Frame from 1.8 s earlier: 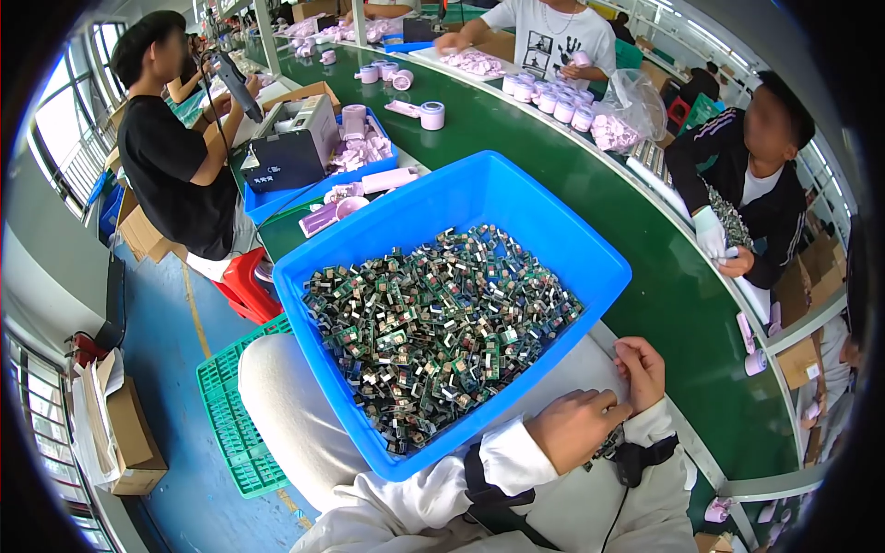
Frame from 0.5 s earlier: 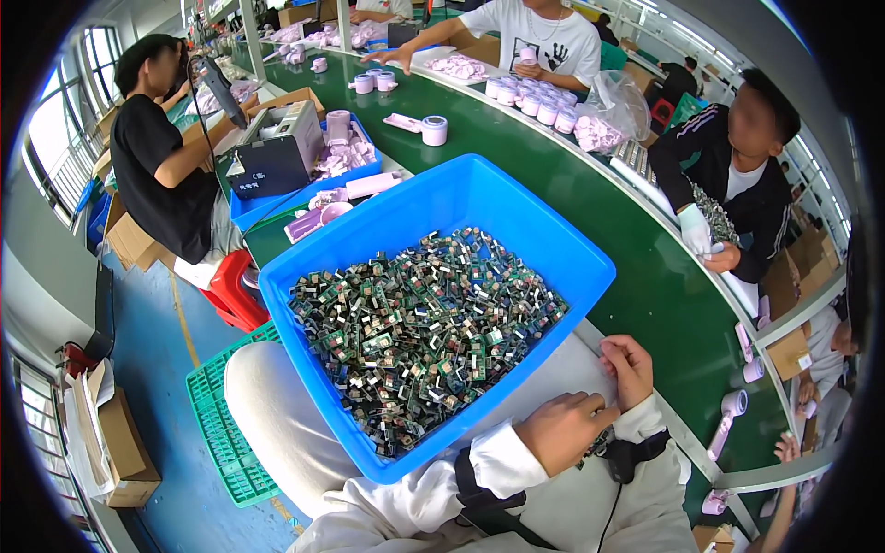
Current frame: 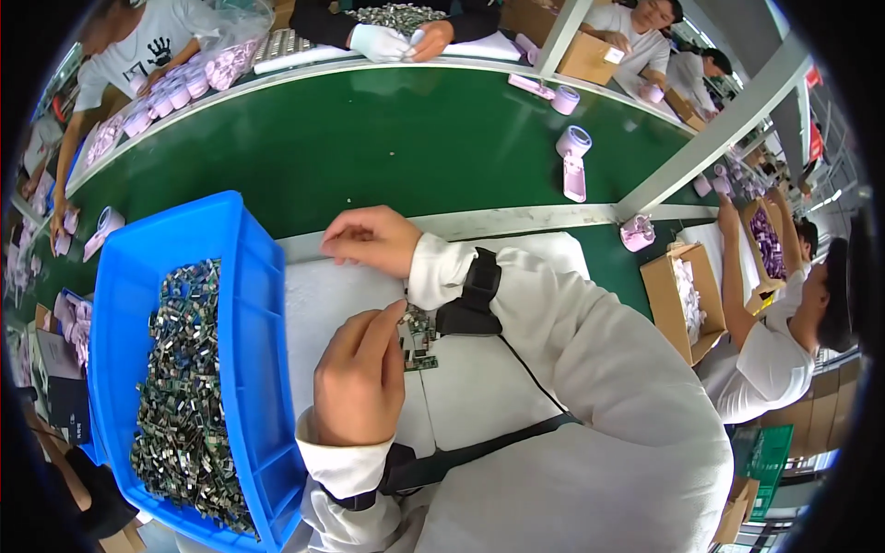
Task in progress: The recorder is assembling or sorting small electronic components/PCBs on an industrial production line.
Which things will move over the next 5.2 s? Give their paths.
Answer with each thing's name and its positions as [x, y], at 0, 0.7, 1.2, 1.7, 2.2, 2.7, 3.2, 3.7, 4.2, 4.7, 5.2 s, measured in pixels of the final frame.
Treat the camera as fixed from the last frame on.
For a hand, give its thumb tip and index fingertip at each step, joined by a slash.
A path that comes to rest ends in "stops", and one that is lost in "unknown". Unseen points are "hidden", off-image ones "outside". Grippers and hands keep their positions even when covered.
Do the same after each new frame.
pink handheld fan housing: [573, 158] [592, 163] [520, 207] [484, 277] [478, 277] [476, 279] [470, 287] [468, 286] [463, 288] stops
small green circuit board: hidden hidden [460, 331] [525, 372] [501, 366] [480, 351] [426, 293] [435, 295] [434, 298] stops
left hand: [393, 348]/[402, 313] [405, 333]/[414, 304] [444, 354]/[459, 326] [507, 388]/[528, 367] [492, 376]/[508, 358] [486, 358]/[496, 337] [451, 315]/[439, 311] [447, 314]/[438, 312] [441, 319]/[432, 312] [445, 325]/[439, 319] [448, 328]/[440, 325]
right hand: [328, 248]/[324, 247] [590, 173]/[607, 172] [545, 258]/[550, 259] [504, 328]/[510, 312] [481, 309]/[475, 299] [468, 295]/[464, 286] [464, 290]/[457, 283] [463, 287]/[455, 282] [471, 316]/[457, 299] [466, 310]/[456, 292] [463, 310]/[455, 294]

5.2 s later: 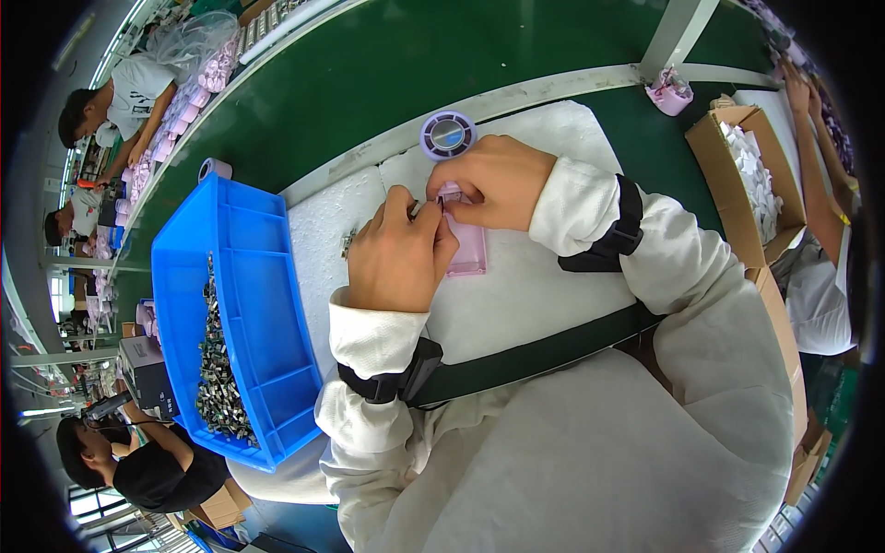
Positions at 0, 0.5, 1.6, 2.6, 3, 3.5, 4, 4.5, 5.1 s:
pink handheld fan housing: [455, 191] [457, 192] [460, 209] [450, 218] [450, 219] [449, 222] [434, 215] [425, 217] [456, 211]
small green circuit board: [416, 209] [412, 209] [403, 217] [422, 218] [428, 219] [434, 232] [431, 220] [434, 215] [451, 196]
left hand: [439, 230]/[427, 228] [433, 233]/[420, 231] [420, 229]/[410, 197] [417, 236]/[413, 202] [424, 239]/[421, 203] [426, 246]/[426, 217] [427, 235]/[423, 206] [427, 230]/[423, 202] [442, 216]/[438, 191]
right hand: [452, 208]/[442, 193] [466, 212]/[445, 200] [447, 210]/[442, 204] [449, 213]/[442, 205] [453, 215]/[445, 209] [454, 224]/[448, 213] [468, 221]/[447, 216] [473, 232]/[456, 225] [492, 216]/[492, 206]

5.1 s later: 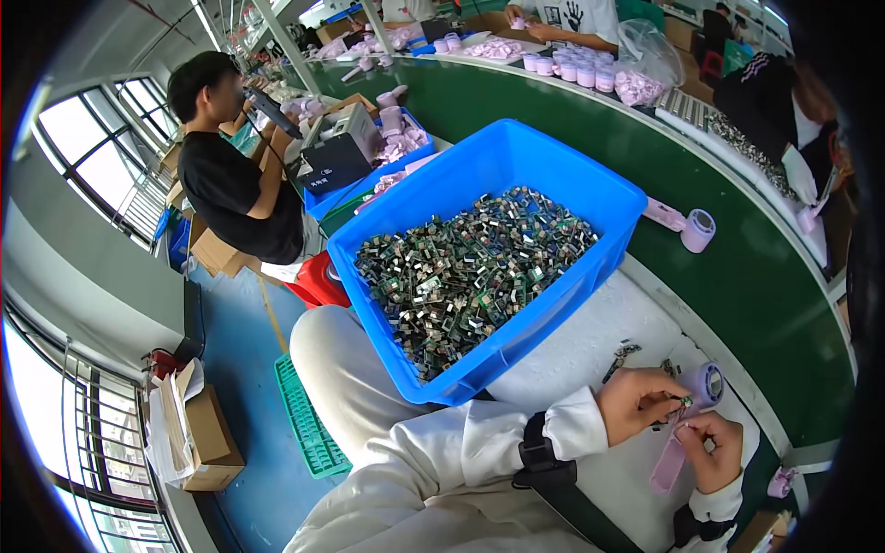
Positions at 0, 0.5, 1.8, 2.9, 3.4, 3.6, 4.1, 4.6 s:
pink handheld fan housing: [687, 422] [684, 418] [746, 426] [802, 337] [798, 370] stops
pink handheld fan housing: [683, 225] [683, 225] [683, 225] [683, 225] [683, 225] [683, 225] [751, 297] [720, 404]
small green circuit board: hidden hidden hidden hidden [656, 415] [658, 416] [664, 393] [671, 363]
left hand: [668, 406]/[684, 394] [670, 407]/[686, 391] [663, 409]/[684, 396] [658, 416]/[680, 395] [642, 427]/[653, 416] [644, 427]/[653, 416] [651, 424]/[657, 414] [658, 379]/[668, 362]
right hand: [677, 437]/[683, 432] [693, 416]/[697, 407] [688, 422]/[693, 412] [793, 385]/[800, 364] [759, 384]/[760, 365] [756, 373]/[766, 351] [756, 296]/[777, 283] [736, 406]/[749, 351]

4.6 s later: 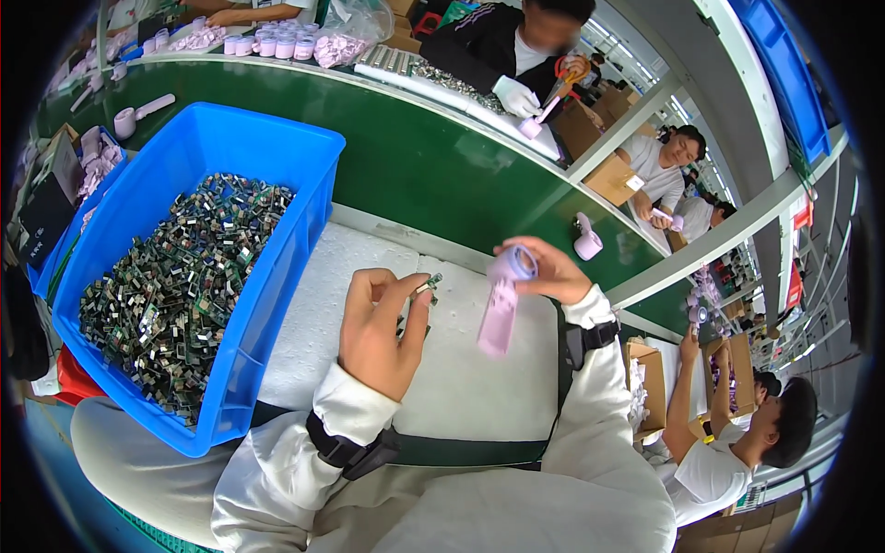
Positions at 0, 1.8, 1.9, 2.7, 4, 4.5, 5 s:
pink handheld fan housing: [505, 293] [507, 333] [507, 333] [507, 335] [519, 336] stops
small green circuit board: [427, 283] [468, 350] [468, 351] [466, 351] [469, 340] [470, 348] [467, 351]
left hand: [423, 303]/[424, 283] [460, 363]/[477, 338] [459, 362]/[476, 338] [453, 359]/[475, 338] [457, 350]/[468, 328] [455, 354]/[472, 332] [457, 356]/[471, 336]
right hand: [517, 291]/[504, 243] [478, 361]/[470, 348] [479, 360]/[470, 348] [479, 357]/[468, 343] [486, 350]/[483, 341] [485, 358]/[481, 350] [481, 355]/[480, 348]

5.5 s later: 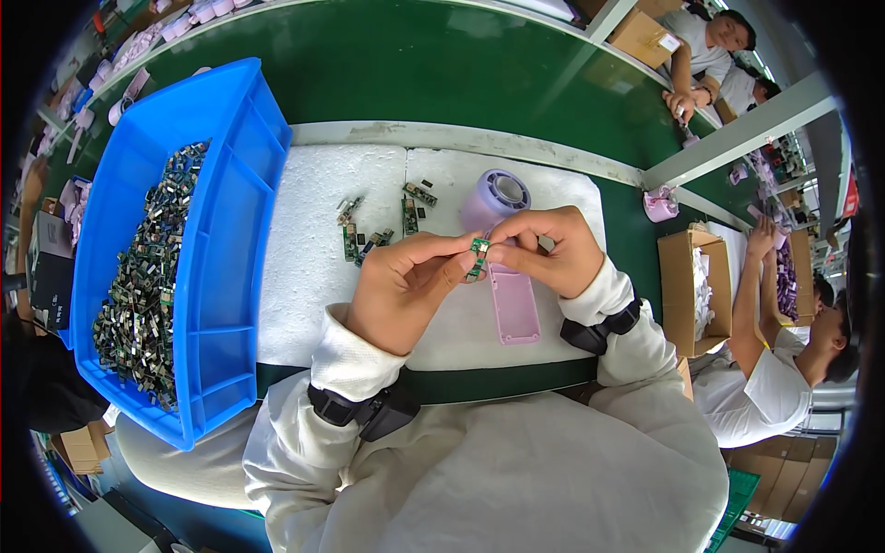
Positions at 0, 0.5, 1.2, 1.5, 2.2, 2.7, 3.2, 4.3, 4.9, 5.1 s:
pink handheld fan housing: [505, 253] [488, 251] [493, 247] [494, 236] [498, 237] [498, 237] [538, 219] [524, 69] stops
pink handheld fan housing: [202, 71] [202, 71] [202, 71] [202, 71] [202, 71] [202, 71] [202, 71] hidden [422, 138] [469, 211]
small green circuit board: [477, 256] [460, 255] [464, 257] [467, 245] [480, 243] [488, 238] [518, 217] hidden hidden hidden
left hand: [466, 269]/[478, 243] [452, 261]/[459, 239] [455, 264]/[461, 239] [458, 260]/[461, 232] [465, 265]/[475, 233] [472, 265]/[483, 234] [464, 255]/[462, 217] [363, 222]/[347, 208] [364, 216]/[348, 204] [357, 223]/[343, 205]
right hand: [495, 259]/[492, 244] [493, 290]/[475, 280] [490, 270]/[482, 256] [494, 256]/[487, 243] [498, 255]/[500, 243] [502, 258]/[507, 247] [534, 209]/[527, 193] [306, 84]/[296, 69] [493, 127]/[494, 166] [502, 201]/[500, 243]

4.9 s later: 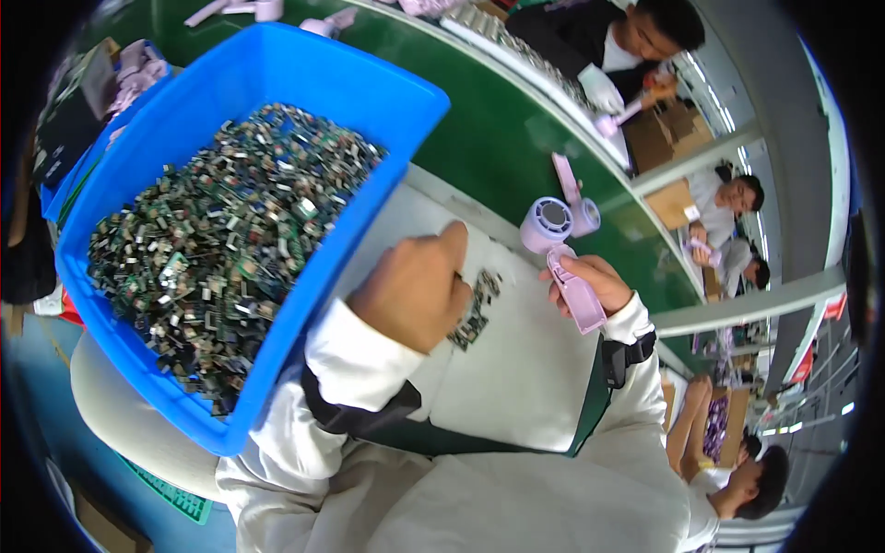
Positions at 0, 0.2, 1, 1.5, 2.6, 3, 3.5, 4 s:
pink handheld fan housing: [560, 260] [544, 320] [529, 349] [524, 341] [537, 343] stops
small green circuit board: hidden [446, 273] [492, 331] [491, 328] [505, 331] [505, 331] [512, 336] [506, 344]
left hand: [452, 281]/[447, 265] [445, 284]/[445, 265] [485, 341]/[500, 318] [492, 345]/[500, 317] [496, 343]/[506, 317] [496, 340]/[505, 317] [501, 345]/[519, 324] [495, 351]/[515, 333]
right hand: [559, 251]/[540, 277] [543, 309]/[523, 339] [504, 356]/[504, 345] [497, 350]/[501, 340] [516, 346]/[515, 335] stops

